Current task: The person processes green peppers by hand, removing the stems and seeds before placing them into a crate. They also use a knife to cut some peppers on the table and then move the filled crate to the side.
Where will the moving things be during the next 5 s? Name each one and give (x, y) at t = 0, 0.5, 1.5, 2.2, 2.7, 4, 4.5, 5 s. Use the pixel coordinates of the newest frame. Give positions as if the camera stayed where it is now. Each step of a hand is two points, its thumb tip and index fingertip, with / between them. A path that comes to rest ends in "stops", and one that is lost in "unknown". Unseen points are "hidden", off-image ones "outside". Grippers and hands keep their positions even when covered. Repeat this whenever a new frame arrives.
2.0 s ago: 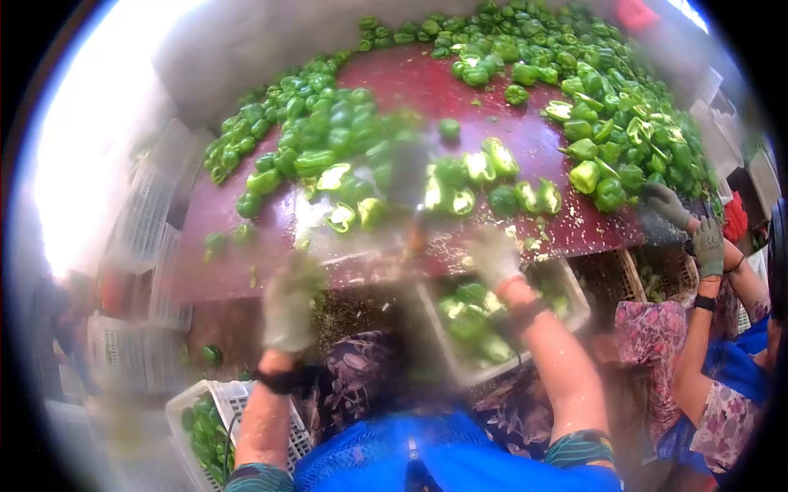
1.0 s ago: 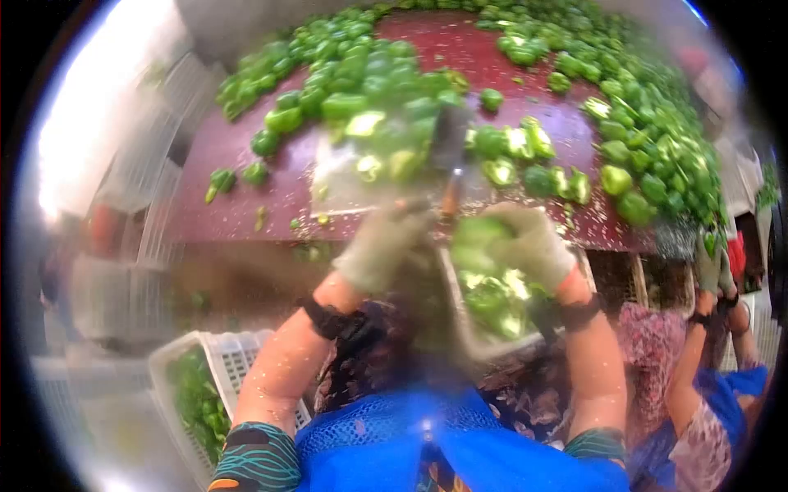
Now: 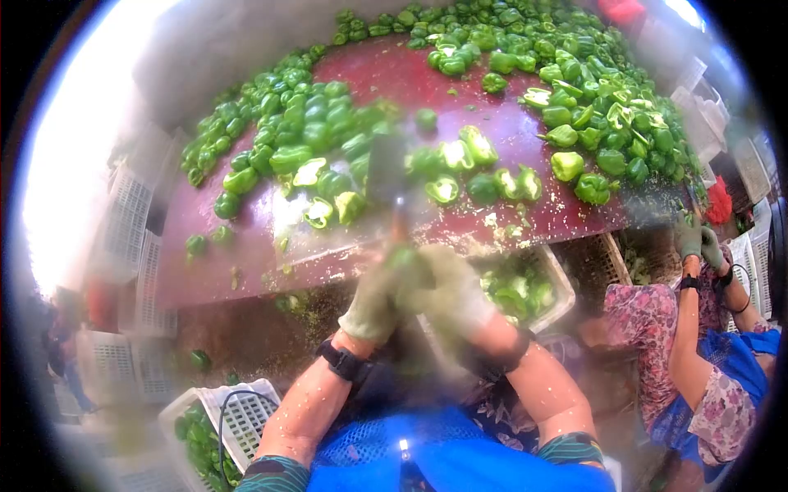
dark green pepper half: (483, 188) (483, 188) (483, 188) (483, 188) (483, 188) (457, 274) (418, 262) (411, 266)
left hand: (406, 270)/(412, 247) (417, 279)/(410, 239) (406, 274)/(411, 253) (370, 246)/(388, 233) (422, 272)/(416, 246) (416, 260)/(419, 234) (418, 248)/(422, 242) (409, 253)/(417, 244)
right hand: (412, 287)/(418, 271) (413, 266)/(415, 275) (401, 297)/(394, 265) (431, 293)/(430, 288) (432, 257)/(426, 238) (462, 253)/(439, 241) (432, 264)/(434, 259) (407, 288)/(411, 288)

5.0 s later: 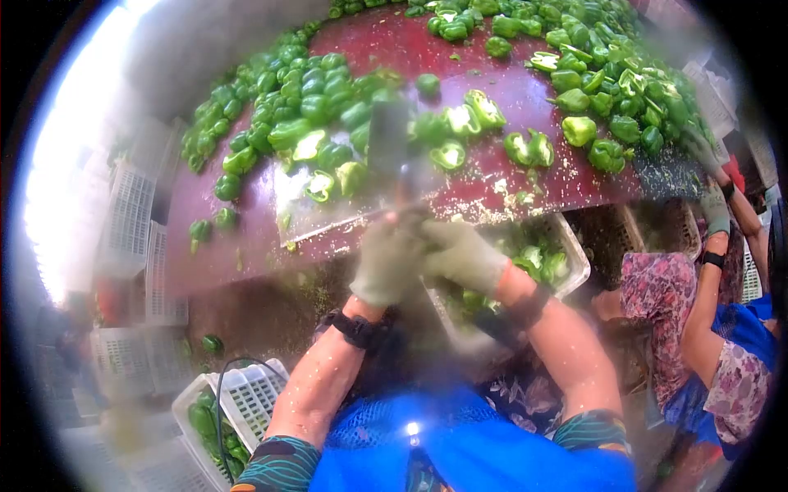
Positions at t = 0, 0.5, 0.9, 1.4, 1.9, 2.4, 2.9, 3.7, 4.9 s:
dark green pepper half: (416, 231) (428, 231) (404, 214) hidden hidden hidden hidden hidden hidden
green pepper half: (517, 149) (517, 149) (517, 149) (517, 149) (511, 143) (497, 160) (471, 186) (465, 180) hidden
left hand: (413, 217)/(422, 207) (428, 223)/(434, 210) (400, 216)/(405, 191) (339, 219)/(352, 207) (203, 387)/(197, 384) (190, 387)/(185, 384) (393, 216)/(399, 186) (454, 200)/(451, 155) (430, 237)/(438, 216)
right hand: (412, 254)/(417, 255) (422, 264)/(417, 246) (460, 278)/(457, 259) (486, 188)/(491, 177) (510, 156)/(512, 138) (504, 170)/(503, 151) (471, 185)/(475, 176) (472, 187)/(478, 170) (538, 145)/(546, 135)

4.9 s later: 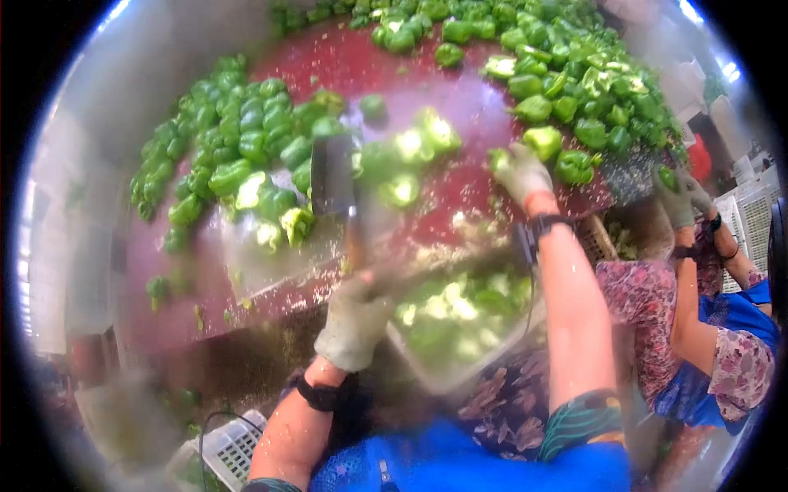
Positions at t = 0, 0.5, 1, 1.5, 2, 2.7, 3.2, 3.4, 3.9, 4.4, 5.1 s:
green pepper half: (501, 162) (390, 268) (366, 295) (386, 310) (385, 316) (377, 333) (377, 314) (379, 318) (391, 310) (401, 301) (425, 289)
left hand: (391, 299)/(397, 275) (389, 281)/(383, 254) (356, 291)/(356, 254) (386, 295)/(389, 268) (384, 293)/(394, 281) (374, 291)/(385, 284) (376, 290)/(383, 282) (385, 297)/(389, 285) (391, 293)/(395, 284) (402, 281)/(402, 269) (418, 276)/(421, 267)
right hand: (502, 166)/(511, 153) (413, 259)/(407, 256) (386, 321)/(383, 290) (380, 334)/(378, 305) (386, 334)/(394, 309) (377, 347)/(380, 323) (381, 329)/(389, 305) (385, 339)/(388, 311) (386, 342)/(396, 313) (404, 327)/(394, 303) (405, 327)/(395, 303)

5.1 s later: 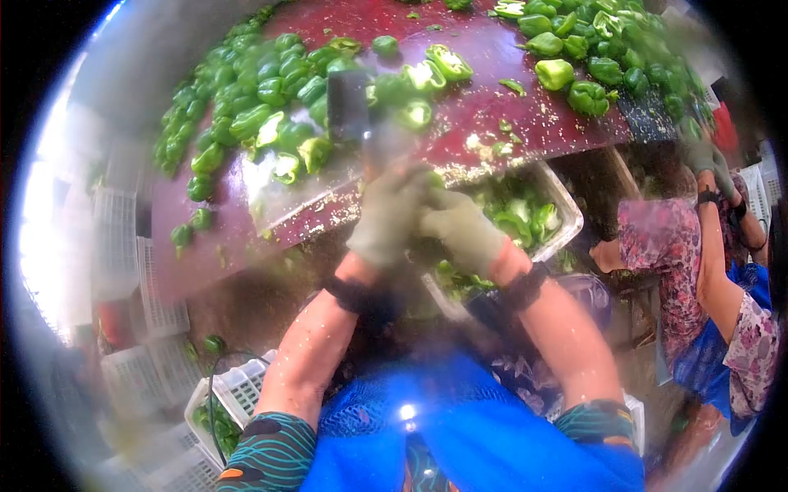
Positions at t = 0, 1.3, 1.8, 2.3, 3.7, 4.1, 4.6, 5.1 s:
long green pepper half: (448, 64) (448, 64) (448, 64) (323, 205) (386, 236) (389, 216) (396, 213) hidden
left hand: (422, 176)/(427, 171) (178, 367)/(174, 366) (182, 380)/(178, 378) (278, 184)/(341, 178) (389, 217)/(394, 203) (379, 196)/(385, 190) (382, 194)/(383, 186) (384, 182)/(378, 167)
right hand: (409, 226)/(400, 203) (467, 104)/(472, 95) (458, 80)/(455, 71) (381, 210)/(339, 203) (399, 250)/(389, 242) (399, 233)/(394, 223) (409, 191)/(416, 185) (399, 182)/(397, 158)

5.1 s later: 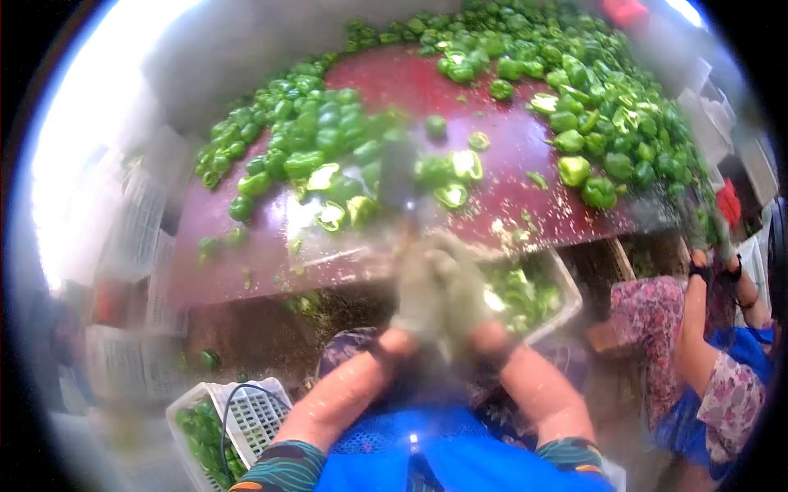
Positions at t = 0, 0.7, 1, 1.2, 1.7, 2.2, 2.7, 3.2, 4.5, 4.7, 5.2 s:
cleaver with wooden handle: (398, 184) (403, 181) (404, 179) (414, 185) (416, 187) (429, 173) (453, 174) (472, 144) (388, 147) (396, 163) (479, 116)
left hand: (427, 250)/(424, 237) (170, 413)/(161, 415) (212, 430)/(196, 419) (216, 429)/(197, 414) outside (202, 399)/(192, 393) (228, 427)/(215, 417) (212, 423)/(202, 409) (355, 210)/(342, 176) (356, 216)/(343, 181) (358, 216)/(345, 183)
right hand: (442, 253)/(441, 233) (407, 226)/(416, 210) (406, 219)/(413, 218) (412, 224)/(414, 225) (426, 224)/(428, 224) (443, 234)/(443, 224) (460, 232)/(462, 218) (493, 178)/(499, 163) (417, 158)/(414, 154) (419, 176)/(417, 169) (491, 144)/(488, 132)

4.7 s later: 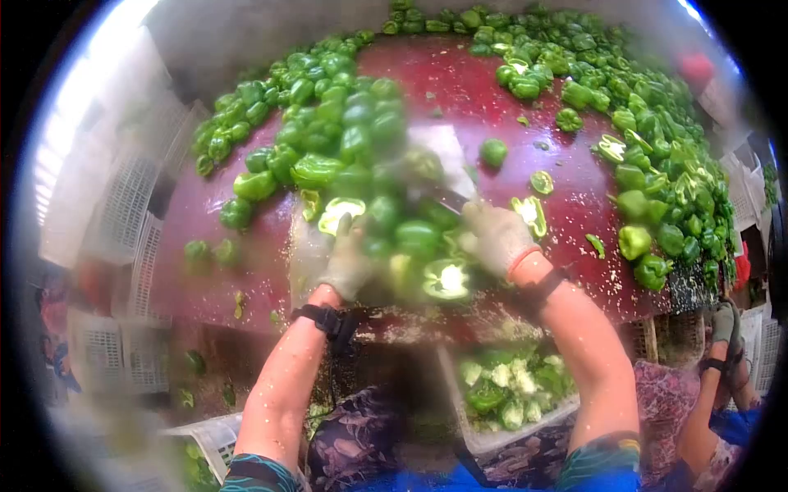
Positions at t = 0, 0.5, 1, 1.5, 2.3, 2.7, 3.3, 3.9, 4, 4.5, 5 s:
cleaver with wooden handle: (441, 197) (552, 160) (495, 181) (562, 188) (566, 226) stops
green pepper half with pale core: (529, 216) (529, 216) (529, 216) (529, 216) (529, 216) (529, 216) (526, 207) (446, 404) (440, 393) (458, 385) (464, 367)
left hand: (383, 265)/(371, 213) (385, 265)/(373, 216) (384, 264)/(372, 218) (387, 266)/(372, 217) (385, 263)/(372, 218) (382, 263)/(371, 217) (384, 259)/(372, 220) (463, 390)/(485, 370) (434, 377)/(462, 363) (486, 399)/(489, 353) (485, 390)/(490, 352)
right hand: (476, 231)/(474, 220) (570, 208)/(567, 190) (531, 226)/(529, 216) (585, 257)/(585, 233) (452, 196)/(446, 180) (535, 323)/(522, 300) (527, 225)/(536, 208) (488, 413)/(469, 414) (502, 426)/(488, 419) (475, 434)/(484, 392) (464, 428)/(452, 391)

